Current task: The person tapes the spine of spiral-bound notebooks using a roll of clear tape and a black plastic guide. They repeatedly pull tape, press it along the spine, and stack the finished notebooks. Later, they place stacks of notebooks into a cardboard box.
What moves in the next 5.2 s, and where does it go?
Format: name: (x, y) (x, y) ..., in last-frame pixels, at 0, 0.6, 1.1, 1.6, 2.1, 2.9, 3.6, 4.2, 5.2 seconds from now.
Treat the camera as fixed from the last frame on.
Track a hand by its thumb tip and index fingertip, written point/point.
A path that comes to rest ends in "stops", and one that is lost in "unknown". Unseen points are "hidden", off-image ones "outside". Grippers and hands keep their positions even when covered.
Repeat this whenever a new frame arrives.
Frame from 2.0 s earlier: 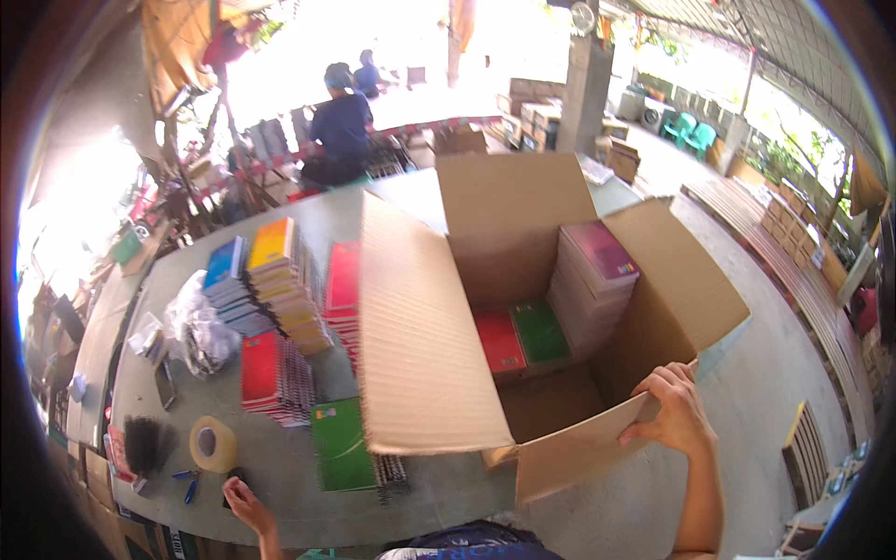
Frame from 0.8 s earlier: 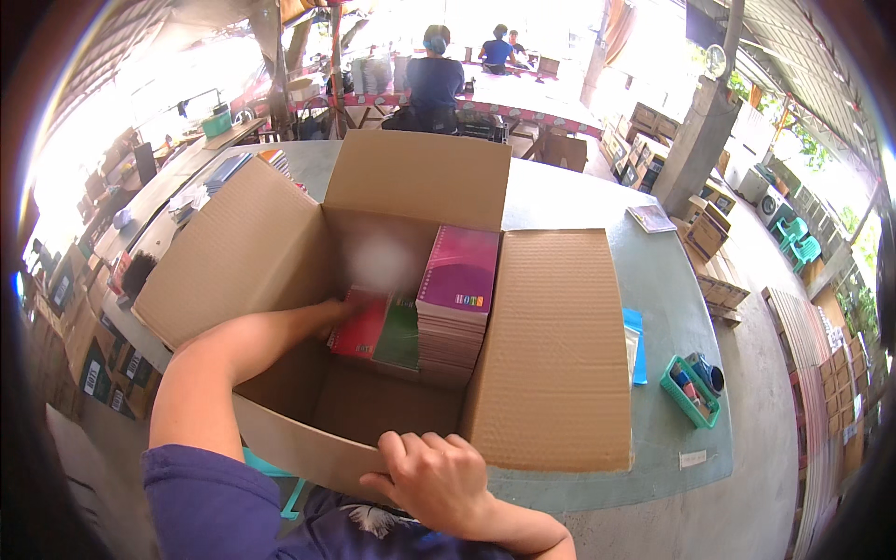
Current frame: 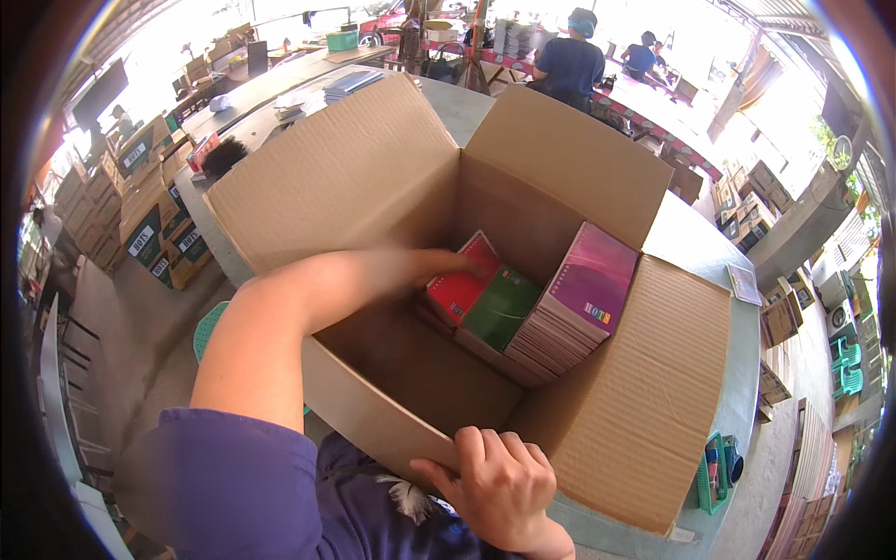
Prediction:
open cardboard box: (469, 308) (497, 293) (490, 285) (526, 291) (528, 329) (496, 299) (508, 285) (476, 293) (490, 311)
bundle of red unbound notebooks: (461, 284) (467, 242) (192, 53) (260, 151) (308, 170) hidden hidden hidden hidden
bundle of red unbound notebooks: hidden hidden (433, 280) (433, 280) (433, 280) (433, 280) (465, 271) (443, 278) outside
left hand: (489, 278)/(482, 286) (486, 237)/(471, 234) (184, 45)/(219, 32) (262, 142)/(274, 151) (314, 159)/(323, 172) (457, 101)/(461, 87) (455, 302)/(440, 293) (454, 295)/(438, 279) (583, 257)/(569, 230)
right hand: (418, 461)/(472, 460) (423, 456)/(473, 453) (438, 476)/(475, 430) (435, 470)/(508, 442) (435, 484)/(490, 473) (379, 426)/(446, 420) (400, 434)/(452, 442) (390, 440)/(447, 452) outside/(715, 552)

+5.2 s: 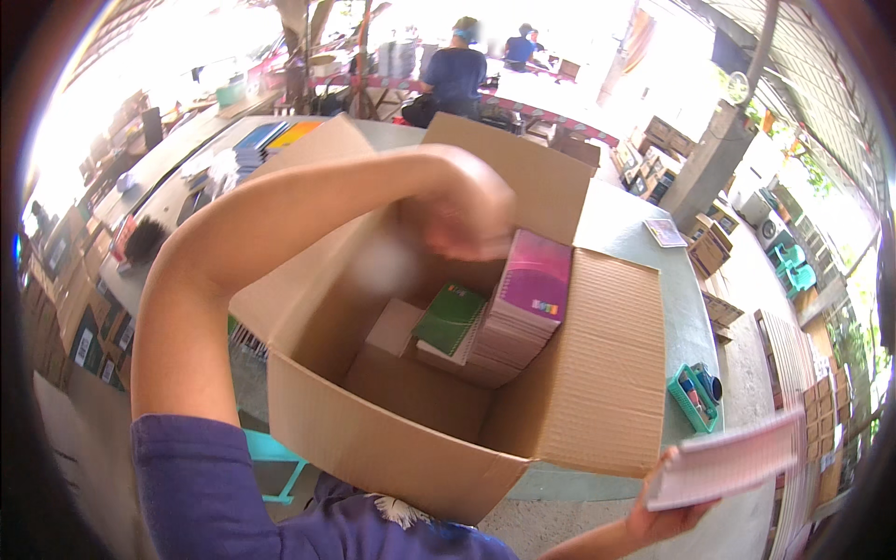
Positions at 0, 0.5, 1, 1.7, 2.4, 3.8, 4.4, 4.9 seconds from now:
open cardboard box: (448, 329) (448, 329) (448, 329) (448, 329) (448, 329) (407, 296) (426, 309) (424, 311)
bundle of red unbound notebooks: (725, 459) (745, 549) (719, 526) (295, 313) (178, 188) hidden hidden hidden
thin bundle of gray-backed notebooks: (395, 329) (383, 341) (382, 265) (204, 221) (209, 208) hidden hidden hidden
left hand: (517, 259)/(496, 238) (405, 298)/(401, 288) (382, 244)/(390, 241) (207, 107)/(282, 124) (184, 184)/(193, 186) (445, 270)/(428, 268) (471, 319)/(463, 328) (470, 319)/(457, 321)
right hand: (716, 504)/(725, 446) outside/(733, 539) (730, 533)/(725, 488) (440, 339)/(464, 256) (127, 145)/(167, 122) (400, 463)/(424, 427) (399, 465)/(417, 430) (398, 468)/(416, 430)

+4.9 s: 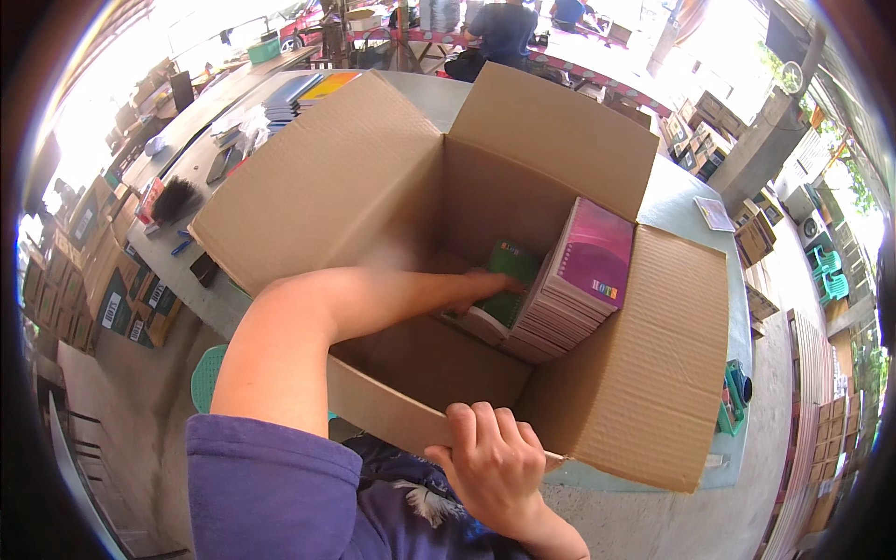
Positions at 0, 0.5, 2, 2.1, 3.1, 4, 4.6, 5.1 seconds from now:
open cardboard box: (476, 280) (479, 280) (489, 289) (490, 285) (565, 288) (515, 289) (474, 276) (466, 290)
bundle of green unbound notebooks: (504, 287) (510, 284) (429, 173) (387, 143) (252, 160) hidden hidden hidden
left hand: (522, 290)/(507, 290) (527, 285)/(519, 291) (459, 174)/(457, 179) (421, 137)/(427, 144) (259, 152)/(257, 173) (270, 53)/(278, 11) (488, 296)/(473, 290) (499, 300)/(491, 299)
right hand: (433, 453)/(457, 417) (433, 452)/(460, 416) (439, 459)/(467, 417) (439, 458)/(469, 415) (499, 474)/(547, 436) (439, 438)/(481, 429) (414, 430)/(441, 412) (414, 429)/(442, 418)

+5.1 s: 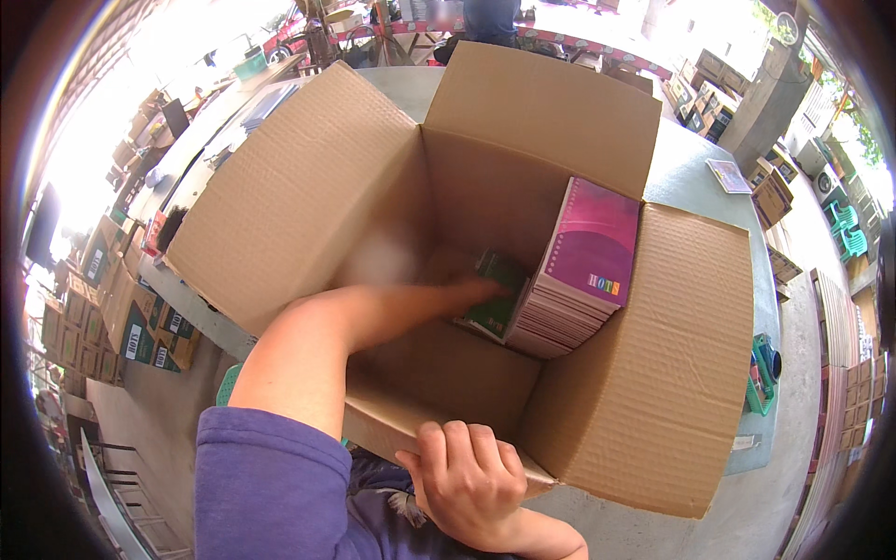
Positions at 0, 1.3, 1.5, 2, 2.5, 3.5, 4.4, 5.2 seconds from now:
open cardboard box: (469, 287) (487, 290) (489, 285) (512, 297) stops
bundle of green unbound notebooks: (494, 294) (185, 68) (163, 141) (239, 166) (214, 174) stops
left hand: (505, 293)/(499, 291) (152, 36)/(219, 22) (161, 127)/(179, 126) (239, 158)/(224, 187) (219, 220)/(204, 210) (382, 374)/(395, 367) (412, 394)/(428, 390) (416, 385)/(433, 381)
right hand: (407, 450)/(435, 438) (421, 461)/(460, 418) (412, 465)/(454, 436) (201, 430)/(210, 422) outside (313, 486)/(310, 482) (284, 474)/(287, 467) (285, 454)/(286, 451)

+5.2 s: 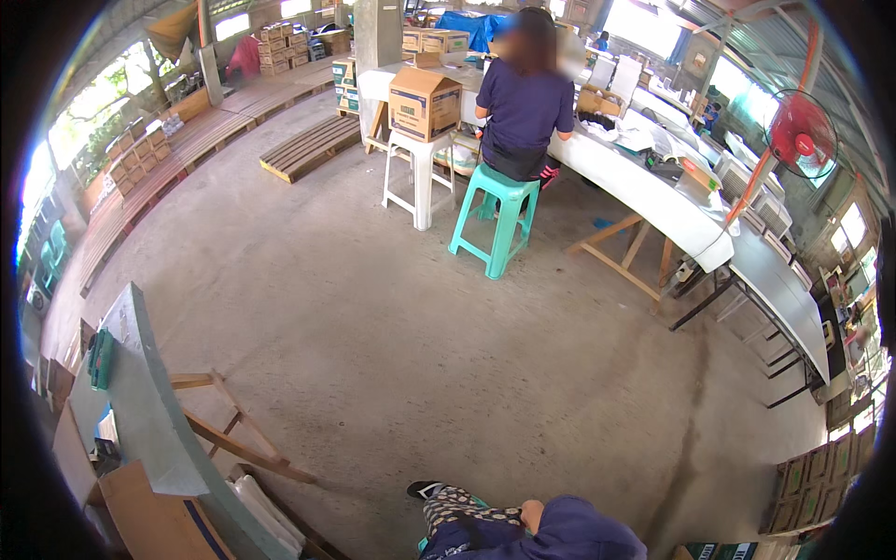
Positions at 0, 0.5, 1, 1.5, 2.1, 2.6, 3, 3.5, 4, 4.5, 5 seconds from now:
right hand: (525, 517)/(525, 519) (459, 419)/(458, 418) outside outside outside outside outside outside outside outside outside

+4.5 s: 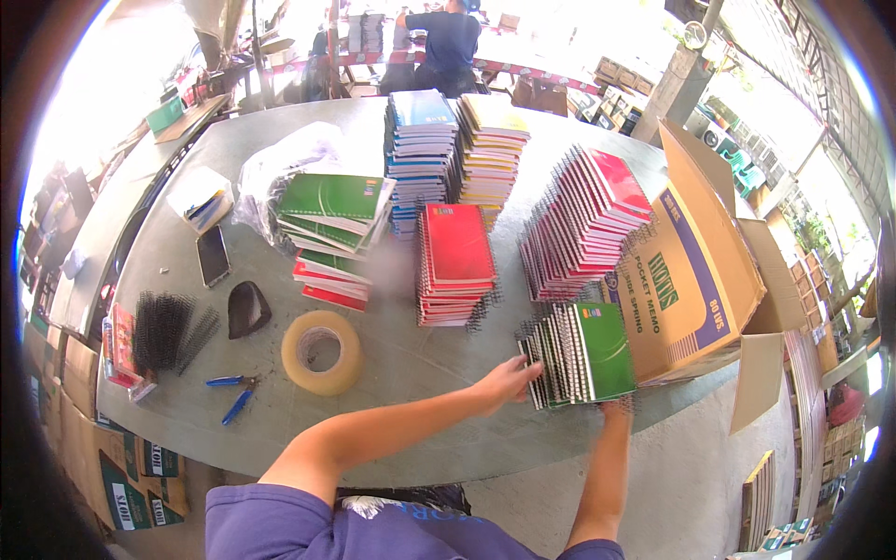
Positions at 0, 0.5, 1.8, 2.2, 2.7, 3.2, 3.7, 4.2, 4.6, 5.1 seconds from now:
roll of clear tape: (321, 351) (321, 351) (346, 352) stops
single green notebook: hidden hidden (342, 202) (310, 310) (353, 342) (334, 347) (324, 340) (326, 332) (335, 333) (341, 332)
black spiral binding coil: hidden hidden hidden hidden hidden hidden hidden (184, 331) (218, 312) (281, 340)
left hand: (539, 366)/(522, 359) (399, 267)/(403, 283) (365, 406)/(360, 369) (321, 339)/(285, 285) (337, 354)/(332, 331) (332, 356)/(324, 346) (208, 363)/(205, 352) (186, 341)/(179, 336) (190, 302)/(183, 276) (292, 354)/(293, 335)
right hand: (634, 355)/(608, 346) (474, 375)/(495, 352) (325, 227)/(334, 185) (324, 302)/(315, 289) (352, 350)/(367, 336) (345, 354)/(352, 335) (307, 336)/(305, 328) (307, 337)/(301, 322) (310, 336)/(311, 326) (314, 335)/(314, 329)

